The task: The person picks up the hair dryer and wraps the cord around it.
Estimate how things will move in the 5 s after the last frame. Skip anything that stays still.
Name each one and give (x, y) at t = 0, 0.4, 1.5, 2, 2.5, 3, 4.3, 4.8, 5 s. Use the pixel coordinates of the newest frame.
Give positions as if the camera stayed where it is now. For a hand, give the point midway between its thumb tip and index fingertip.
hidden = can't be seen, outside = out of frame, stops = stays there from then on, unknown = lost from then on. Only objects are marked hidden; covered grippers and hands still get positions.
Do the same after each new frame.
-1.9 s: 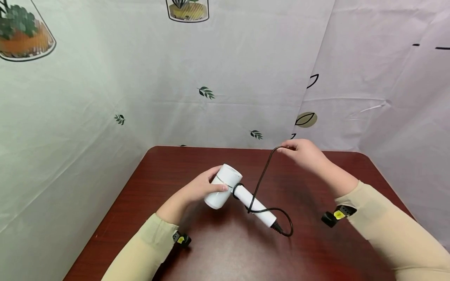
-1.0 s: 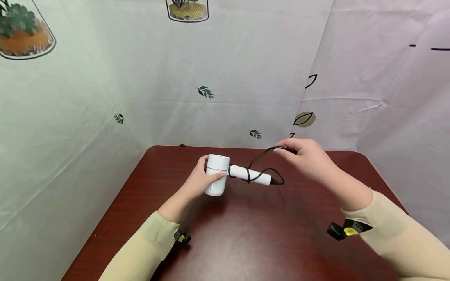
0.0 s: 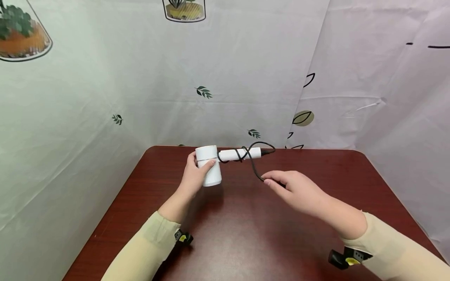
white hair dryer with black cord: (219, 159) (217, 158) (228, 183) (229, 192) (230, 187) (227, 185) (221, 183) (220, 175) (218, 170)
left hand: (203, 156) (201, 156) (214, 171) (219, 178) (218, 175) (215, 173) (208, 172) (205, 166) (203, 163)
right hand: (261, 183) (256, 202) (259, 207) (272, 198) (275, 189) (276, 185) (279, 187) (275, 173) (274, 171)

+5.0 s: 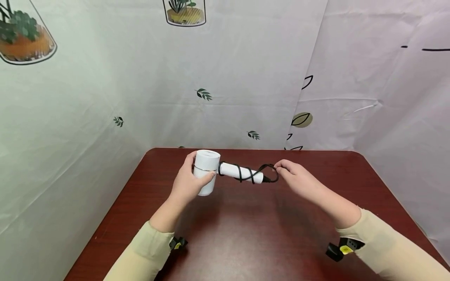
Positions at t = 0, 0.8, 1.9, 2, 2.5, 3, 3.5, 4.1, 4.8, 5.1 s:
white hair dryer with black cord: (218, 170) (216, 167) (228, 178) (229, 179) (231, 182) stops
left hand: (203, 163) (199, 161) (214, 174) (215, 175) (217, 179) (216, 180) (215, 176) stops
right hand: (274, 171) (264, 185) (272, 189) (272, 190) (274, 190) (275, 190) (275, 186) (277, 181) (276, 177) (276, 175)

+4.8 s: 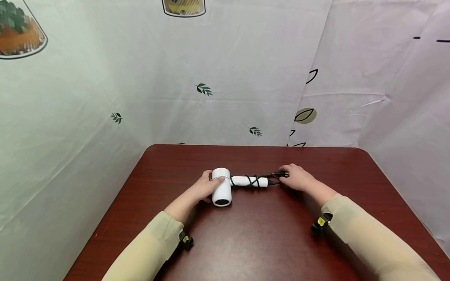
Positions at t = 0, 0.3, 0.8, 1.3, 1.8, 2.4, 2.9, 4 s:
left hand: (214, 175) (213, 175) (211, 174) (197, 166) (191, 174) unknown
right hand: (279, 175) (278, 173) (280, 170) (295, 167) (313, 176) (322, 179) (323, 179) unknown

